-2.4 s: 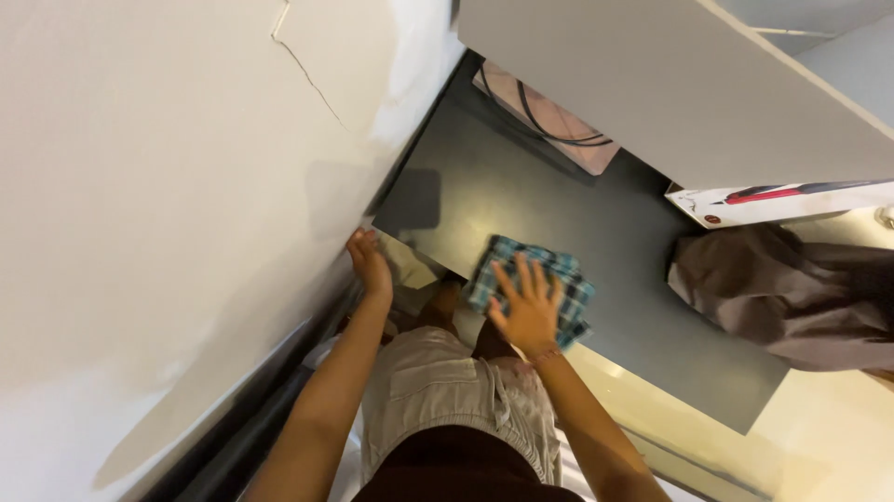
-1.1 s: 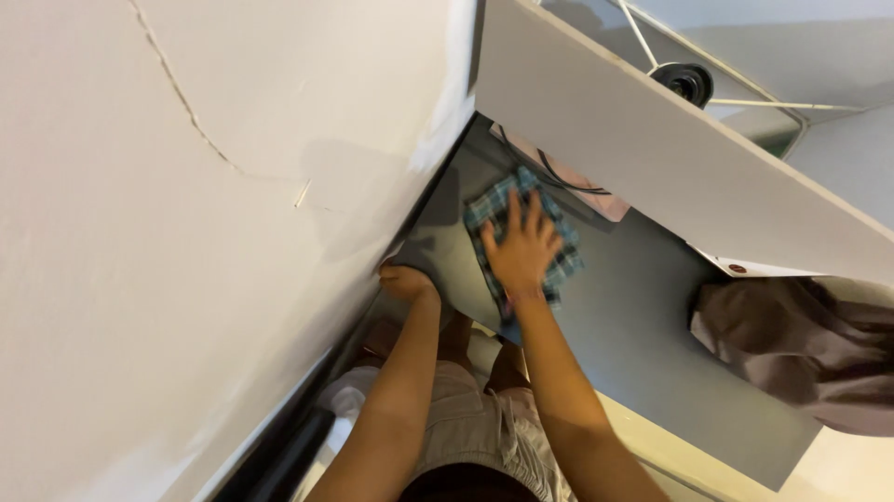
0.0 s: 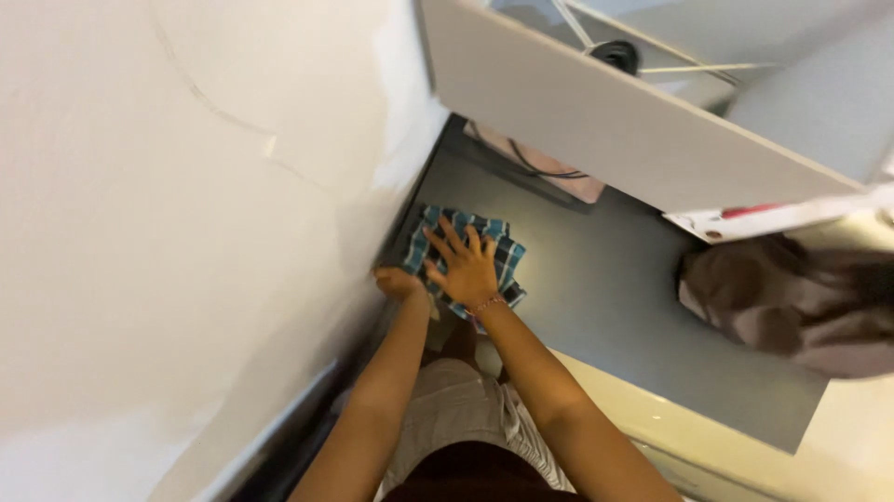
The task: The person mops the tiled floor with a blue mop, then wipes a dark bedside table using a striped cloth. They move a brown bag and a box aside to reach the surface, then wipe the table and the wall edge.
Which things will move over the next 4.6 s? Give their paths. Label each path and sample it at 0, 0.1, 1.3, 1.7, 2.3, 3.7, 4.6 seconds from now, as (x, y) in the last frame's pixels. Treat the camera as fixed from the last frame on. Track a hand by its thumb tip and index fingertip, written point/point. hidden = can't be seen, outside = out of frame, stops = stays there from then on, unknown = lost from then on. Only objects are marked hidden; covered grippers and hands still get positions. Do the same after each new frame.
blue plaid cloth: (465, 259) (489, 258) (623, 267) (624, 243) (584, 313) (610, 320) (635, 350)
left hand: (379, 267)/(384, 270) (372, 264)/(377, 266) (488, 300)/(425, 240) (485, 302)/(422, 243) (483, 296)/(420, 240) (480, 300)/(417, 240) (484, 294)/(418, 234)
right hand: (426, 260)/(427, 227) (453, 258)/(457, 223) (597, 241)/(620, 218) (589, 204)/(615, 184) (552, 292)/(577, 257) (566, 321)/(579, 288) (603, 330)/(631, 309)

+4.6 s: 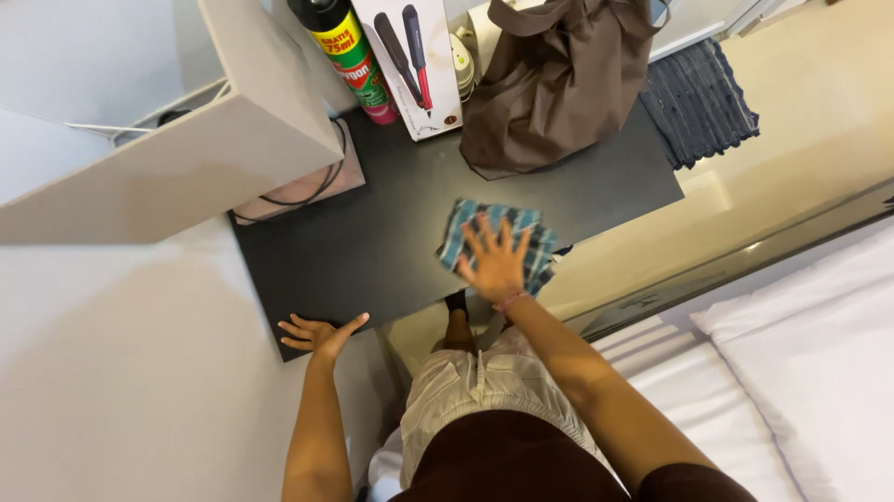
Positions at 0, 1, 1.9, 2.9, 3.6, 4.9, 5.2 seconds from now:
blue plaid cloth: (497, 247) (481, 254) (456, 222) (422, 227) (458, 258) (463, 256) (457, 248)
left hand: (368, 314)/(291, 319) (378, 301)/(300, 306) (383, 305)/(306, 311) (380, 310)/(305, 317) (379, 311)/(303, 317) (385, 305)/(308, 313) (387, 302)/(311, 314)
right hand: (462, 256)/(465, 224) (452, 273)/(446, 241) (430, 243)/(421, 212) (397, 252)/(386, 222) (432, 285)/(419, 258) (440, 281)/(425, 253) (436, 270)/(422, 238)

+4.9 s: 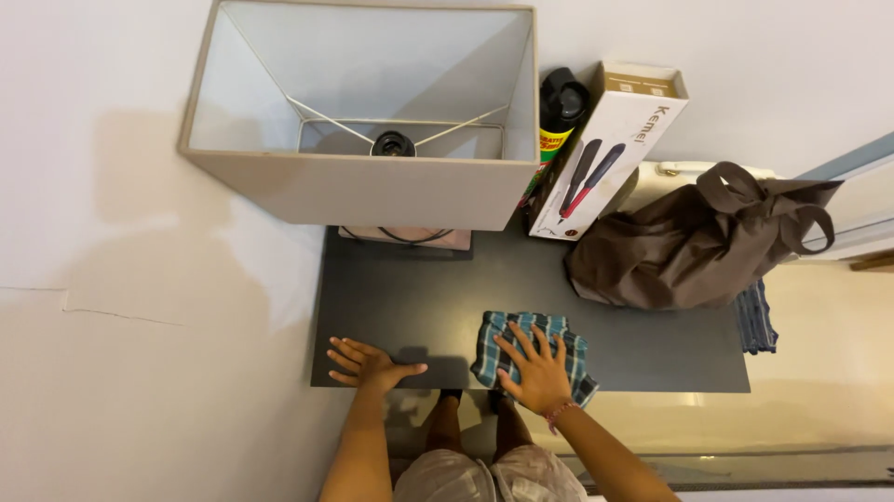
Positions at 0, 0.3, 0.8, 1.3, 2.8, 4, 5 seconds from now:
blue plaid cloth: (532, 358) (529, 348) (523, 278) (520, 336) (509, 319) (509, 281) (512, 326)
right hand: (498, 372)/(495, 338) (498, 359)/(499, 323) (489, 269)/(505, 243) (485, 334)/(493, 303) (474, 319)/(487, 288) (472, 265)/(493, 247) (477, 327)/(485, 298)

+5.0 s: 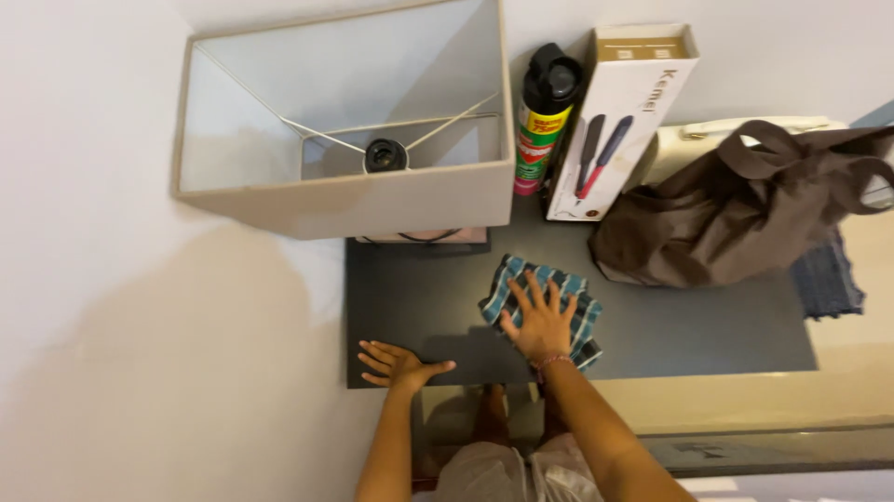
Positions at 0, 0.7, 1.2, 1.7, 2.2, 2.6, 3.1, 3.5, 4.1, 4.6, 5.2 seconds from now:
blue plaid cloth: (542, 310) (543, 263) (551, 331) (555, 337) (539, 289) (537, 265) (542, 337) (544, 346) (539, 327) (546, 265) (550, 327)
left hand: (451, 364)/(373, 343) (458, 366)/(379, 351) (455, 361)/(379, 341) (457, 358)/(378, 341) (461, 364)/(380, 349) (460, 364)/(379, 348) (458, 359)/(379, 341) (449, 345)/(377, 334) (398, 327)/(374, 319) (398, 325)/(376, 314) (398, 323)/(370, 309)
right hand: (505, 314)/(511, 283) (501, 250)/(520, 231) (512, 334)/(516, 302) (514, 343)/(524, 308) (503, 287)/(518, 255) (499, 257)/(516, 234) (502, 342)/(513, 307) (506, 359)/(511, 323) (506, 341)/(505, 305) (509, 265)/(520, 236) (513, 335)/(520, 300)

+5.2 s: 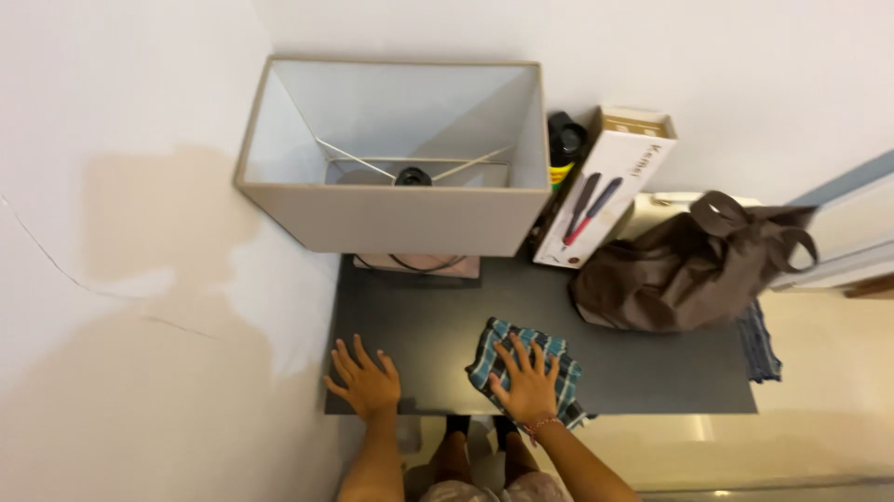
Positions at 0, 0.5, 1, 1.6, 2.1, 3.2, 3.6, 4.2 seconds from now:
blue plaid cloth: (527, 370) (530, 368) (537, 311) (533, 381) (511, 374) (487, 366) (524, 358) (531, 312)
right hand: (490, 375)/(500, 342) (499, 375)/(503, 341) (504, 302)/(517, 274) (496, 384)/(508, 351) (476, 385)/(481, 349) (455, 378)/(455, 345) (489, 361)/(497, 330) (498, 300)/(514, 278)

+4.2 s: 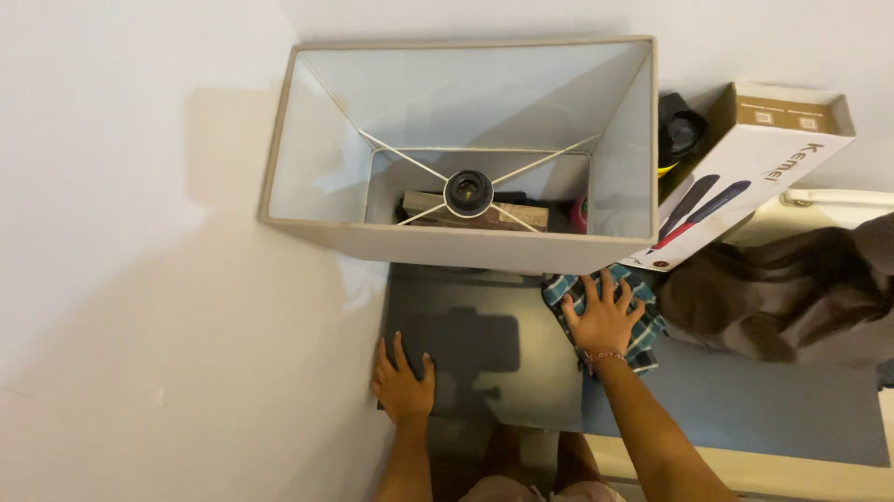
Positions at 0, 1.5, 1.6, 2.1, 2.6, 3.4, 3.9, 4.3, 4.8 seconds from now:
blue plaid cloth: (605, 317) (594, 313) (595, 306) (601, 353) (618, 403) (596, 338) (597, 303) (594, 341) (589, 401)
right hand: (566, 300)/(588, 275) (552, 297)/(571, 267) (554, 290)/(578, 265) (562, 344)/(578, 311) (573, 400)/(589, 367) (555, 341)/(567, 306) (555, 287)/(578, 261) (554, 337)/(569, 304) (548, 400)/(557, 363)

